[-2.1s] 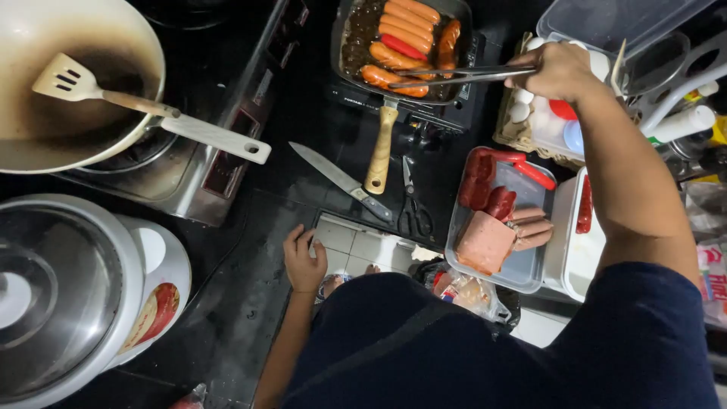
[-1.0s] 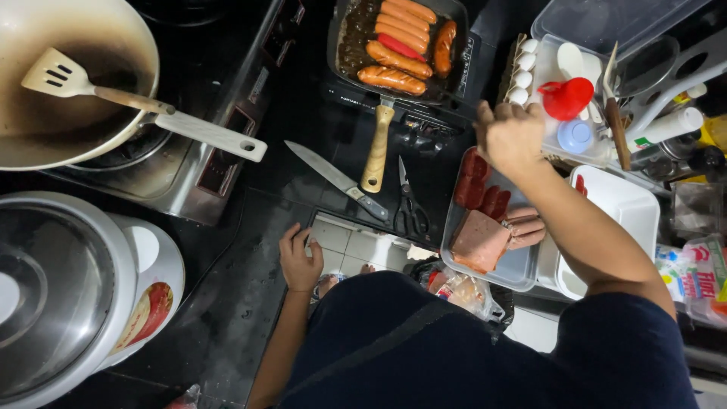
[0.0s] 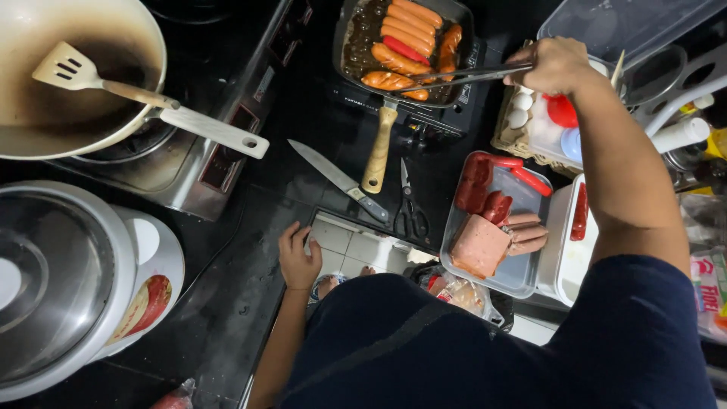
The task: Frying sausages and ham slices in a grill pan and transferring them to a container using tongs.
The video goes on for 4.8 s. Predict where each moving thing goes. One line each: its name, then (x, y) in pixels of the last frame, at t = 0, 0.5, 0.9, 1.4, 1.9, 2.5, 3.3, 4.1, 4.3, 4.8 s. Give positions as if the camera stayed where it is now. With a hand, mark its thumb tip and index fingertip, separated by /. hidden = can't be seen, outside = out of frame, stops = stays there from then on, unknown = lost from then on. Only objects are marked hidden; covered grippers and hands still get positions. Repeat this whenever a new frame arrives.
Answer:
metal tongs: (466, 77) (468, 100) (470, 113) (474, 102) (472, 77) (479, 76) (489, 92) (488, 64) (452, 65) (434, 89)
right hand: (507, 79)/(504, 66) (497, 121)/(506, 107) (493, 136)/(502, 121) (520, 128)/(520, 114) (501, 91)/(537, 106) (508, 86)/(510, 69) (513, 124)/(518, 118) (521, 83)/(536, 92) (469, 91)/(470, 101) (424, 119)/(430, 108)

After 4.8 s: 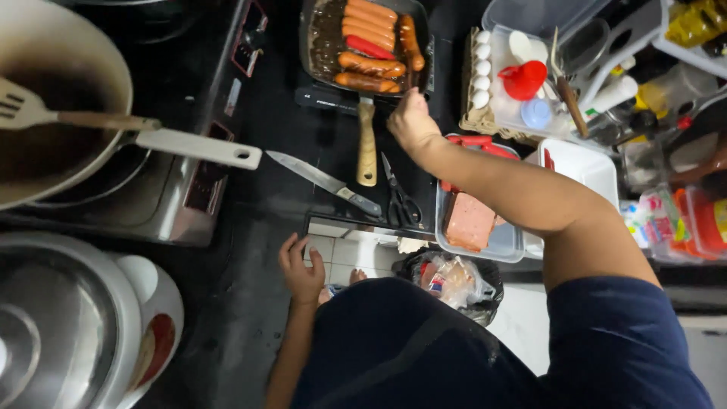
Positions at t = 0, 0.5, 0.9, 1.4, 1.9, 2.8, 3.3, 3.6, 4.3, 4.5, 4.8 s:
metal tongs: (410, 82) (428, 86) (478, 83) (461, 87) (436, 70) (451, 82) (449, 79) (445, 77) (476, 73) (540, 87) (559, 188)
thick browned sausage: (411, 42) (412, 41) (412, 41) (412, 41) (412, 42) (418, 26) (413, 24) (411, 33) (421, 46) stops
right hand: (405, 111)/(408, 101) (439, 105)/(437, 108) (506, 110)/(506, 107) (472, 111)/(481, 103) (464, 90)/(464, 96) (477, 118)/(474, 128) (472, 116)/(466, 125) (463, 105)/(472, 105) (480, 98)/(500, 97) (538, 111)/(553, 87) (576, 220)/(591, 210)

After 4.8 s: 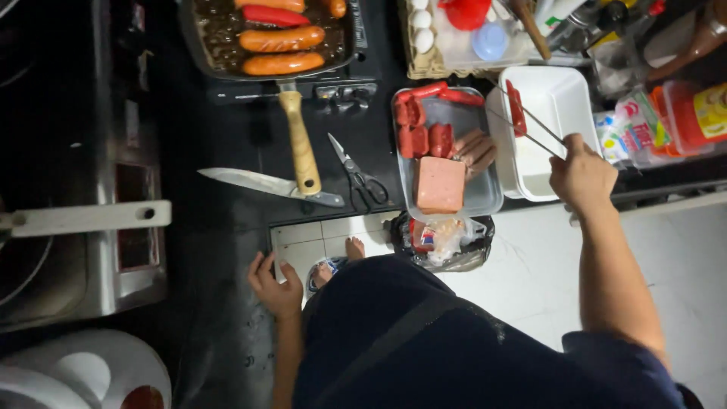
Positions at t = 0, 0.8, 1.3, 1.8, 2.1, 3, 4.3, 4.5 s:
metal tongs: (530, 127) (524, 106) (532, 111) (400, 29) (286, 5) hidden (500, 95) (519, 86)
thin red hot dog: (462, 98) (467, 98) (463, 94) (333, 1) outside (217, 17) stops
thin red hot dog: (425, 91) (425, 91) (425, 91) (425, 91) (425, 91) (425, 91) (439, 86) (447, 60)
right hand: (553, 160)/(568, 145) (557, 118)/(563, 115) (566, 131)/(574, 125) (446, 72)/(443, 67) (337, 32)/(351, 44) (426, 13)/(440, 3) (544, 111)/(569, 130) (552, 105)/(564, 109)

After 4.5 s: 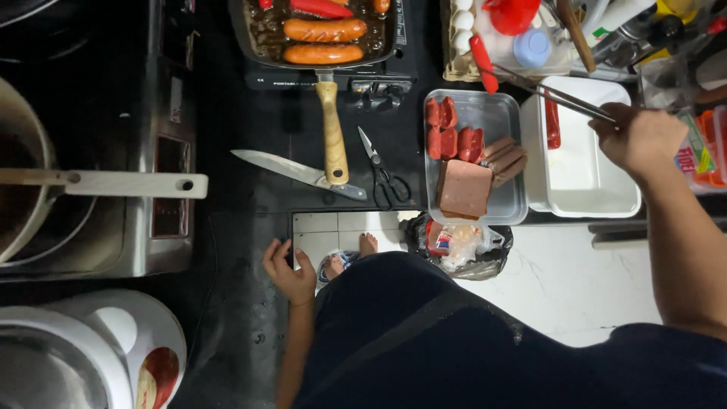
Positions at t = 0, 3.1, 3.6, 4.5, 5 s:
metal tongs: (557, 95) (276, 14) (317, 7) outside outside
thin red hot dog: (484, 64) (252, 25) stops
right hand: (589, 118)/(601, 123) (324, 11)/(333, 12) unknown

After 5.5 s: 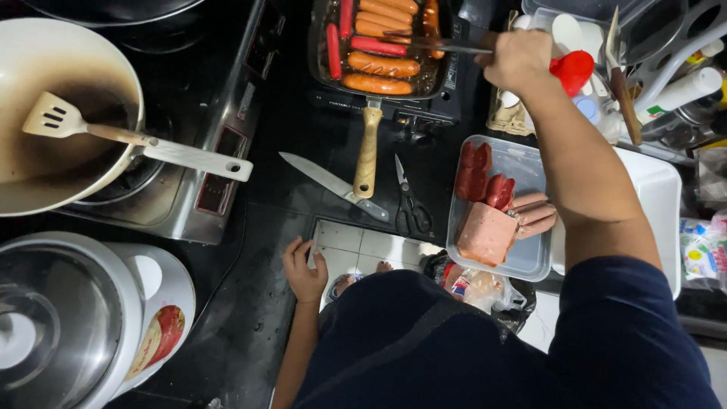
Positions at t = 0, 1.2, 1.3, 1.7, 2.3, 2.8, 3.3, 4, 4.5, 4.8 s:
metal tongs: (441, 44) (448, 32) (446, 34) (447, 17) (452, 8) (455, 12) (465, 52) (450, 63) (458, 57) (460, 52)
thick scored orange sausage: (384, 65) (384, 65) (384, 65) (384, 65) (384, 65) (384, 65) (384, 65) (386, 65) (399, 35) (409, 23)
right hand: (474, 55)/(502, 64) (481, 50)/(497, 57) (476, 52)/(493, 60) (480, 37)/(499, 40) (483, 31)/(495, 28) (488, 33)/(498, 28) (503, 65)/(522, 64) (487, 74)/(506, 68) (503, 79)/(507, 69) (501, 82)/(511, 92)

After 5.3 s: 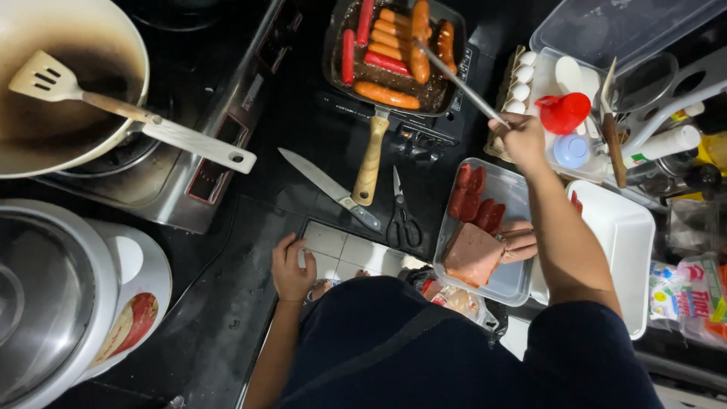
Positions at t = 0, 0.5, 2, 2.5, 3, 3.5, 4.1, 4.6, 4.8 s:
metal tongs: (461, 85) (464, 104) (650, 277) (625, 268) (622, 266) (596, 210) (444, 110) (471, 103) (469, 104)
thick scored orange sausage: (386, 95) (386, 95) (386, 95) (386, 95) (386, 95) (386, 95) (380, 86) (384, 76) (384, 76)
thick scored orange sausage: (420, 41) (409, 45) (628, 211) (587, 227) (580, 228) (580, 228) (580, 228) hidden hidden
left hand: (305, 248)/(305, 240) (305, 249)/(304, 243) (335, 257)/(323, 247) (355, 273)/(352, 265) (346, 272)/(343, 262) (290, 261)/(285, 253) stops
right hand: (486, 122)/(491, 116) (488, 136)/(496, 123) (662, 323)/(671, 318) (650, 302)/(649, 301) (650, 301)/(657, 301) (598, 236)/(607, 217) (470, 135)/(491, 146) (500, 125)/(510, 109) (496, 129)/(515, 121)

